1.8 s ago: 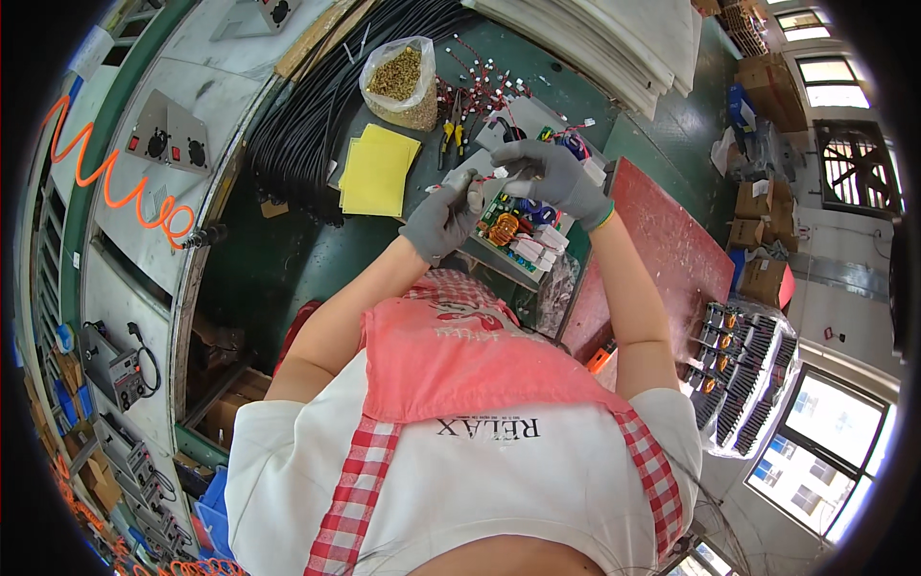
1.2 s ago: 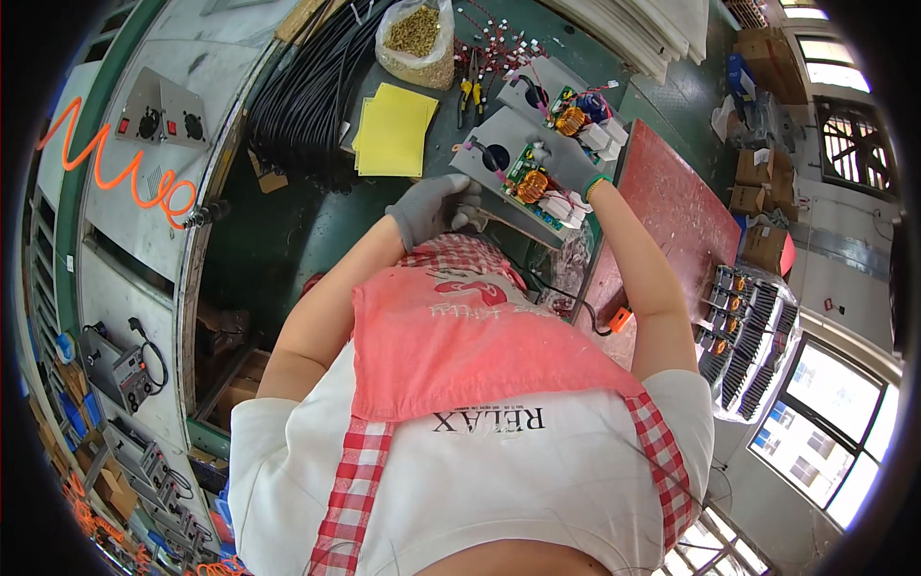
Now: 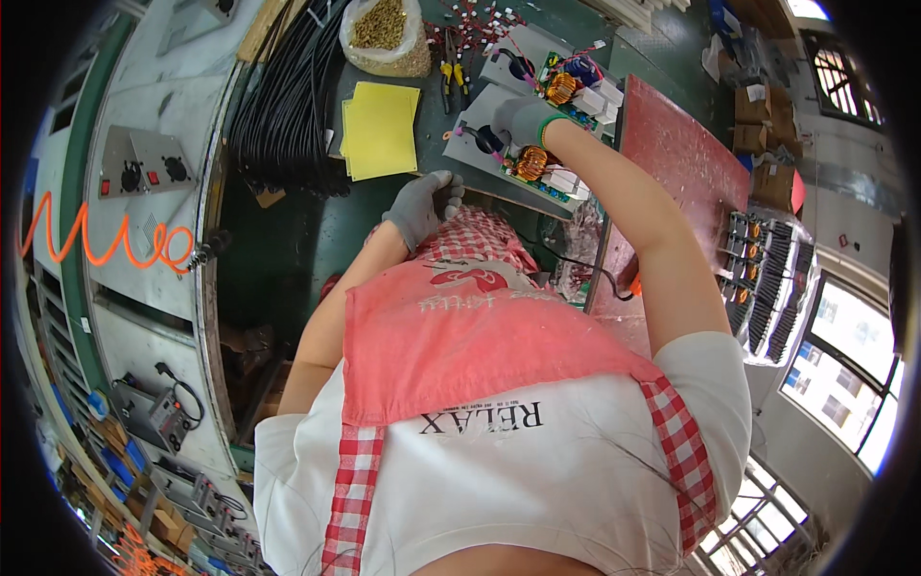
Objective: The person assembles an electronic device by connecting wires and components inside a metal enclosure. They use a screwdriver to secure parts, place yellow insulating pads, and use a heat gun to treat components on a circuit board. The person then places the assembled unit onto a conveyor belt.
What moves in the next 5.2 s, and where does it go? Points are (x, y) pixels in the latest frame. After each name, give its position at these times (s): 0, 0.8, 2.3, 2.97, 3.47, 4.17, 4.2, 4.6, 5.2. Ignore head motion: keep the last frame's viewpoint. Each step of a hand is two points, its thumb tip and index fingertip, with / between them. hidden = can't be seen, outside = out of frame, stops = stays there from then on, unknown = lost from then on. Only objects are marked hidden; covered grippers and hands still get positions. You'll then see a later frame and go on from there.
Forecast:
circuit board assembly on grey metal plate: (518, 156) (519, 143) (307, 336) (307, 379) (194, 383) (168, 204) (168, 204) (146, 262) (146, 262)
circuit board assembly on grey metal plate: (554, 79) (554, 79) (325, 240) (62, 224) (84, 181) (93, 148) stops
grey metal enclosure with fan and red switch: (122, 163) (122, 163) (122, 163) (122, 163) (122, 163) (122, 163) (122, 163) (131, 127) (149, 135)
grey metal enclosure with black socket: (168, 164) (168, 164) (168, 164) (168, 164) (168, 164) (168, 164) (168, 164) (168, 164) (181, 180)
left hand: (444, 174)/(456, 180) (505, 194)/(509, 195) (313, 370)/(307, 360) (285, 410)/(277, 399) (171, 414)/(161, 393) (168, 260)/(173, 241) (171, 255)/(174, 235) (186, 157)/(165, 144) (185, 175)/(169, 154)
right hand: (522, 140)/(514, 138) (570, 175)/(572, 161) (312, 240)/(284, 246) (41, 232)/(39, 235) (84, 191)/(81, 194) (117, 215)/(110, 216) (120, 215)/(111, 217) (124, 181)/(116, 172) (126, 172)/(112, 164)

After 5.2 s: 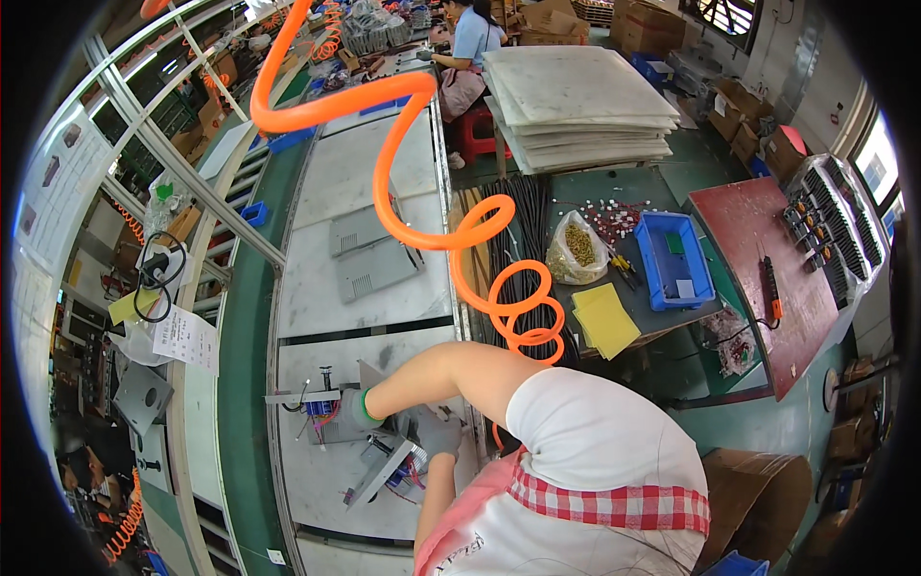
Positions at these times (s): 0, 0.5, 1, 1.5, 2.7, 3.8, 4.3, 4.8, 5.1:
circuit board assembly on grey metal plate: (312, 403) (313, 404) (367, 480) (367, 480) (367, 480) (367, 480) (367, 480) hidden hidden
grey metal enclosure with fan and red switch: (360, 396) (361, 430) (377, 426) (429, 448) (415, 488) (428, 480) (428, 480) hidden hidden
grey metal enclosure with black socket: (420, 429) (428, 500) (428, 503) (433, 515) (430, 540) (437, 556) (438, 543) hidden hidden
large blue plastic bin: (737, 566) (737, 566) (737, 566) (737, 566) (737, 566) (737, 566) (737, 566) (737, 566) outside
left hand: (448, 418)/(417, 405) (463, 521)/(444, 507) (452, 518)/(437, 513) (453, 527)/(445, 529) (456, 552)/(451, 547) (448, 533)/(427, 521) (432, 535)/(420, 529) (710, 382)/(710, 378) (761, 401)/(760, 400)
right hand: (345, 429)/(322, 422) (348, 422)/(346, 423) (378, 465)/(374, 463) (445, 477)/(434, 475) (445, 494)/(438, 488) (606, 480)/(604, 475) (642, 442)/(638, 439) (799, 484)/(813, 484) outside

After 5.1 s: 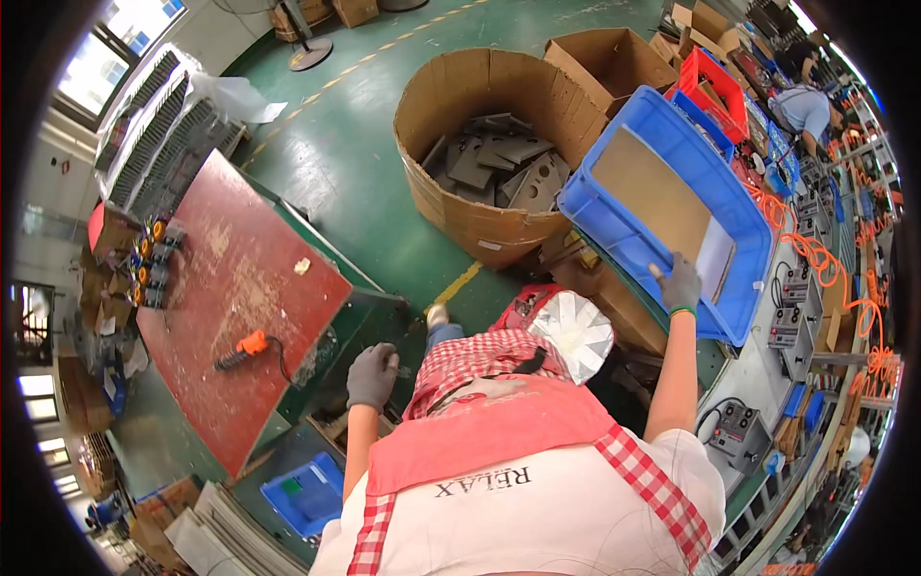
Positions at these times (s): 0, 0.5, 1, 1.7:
large blue plastic bin: (666, 213) (691, 226) (646, 87) (276, 83)
left hand: (397, 357)/(394, 352) (329, 249)/(329, 249) (288, 255)/(290, 258) (210, 99)/(204, 98)
right hand: (662, 262)/(685, 247) (699, 198)/(714, 215) outside (231, 65)/(240, 54)

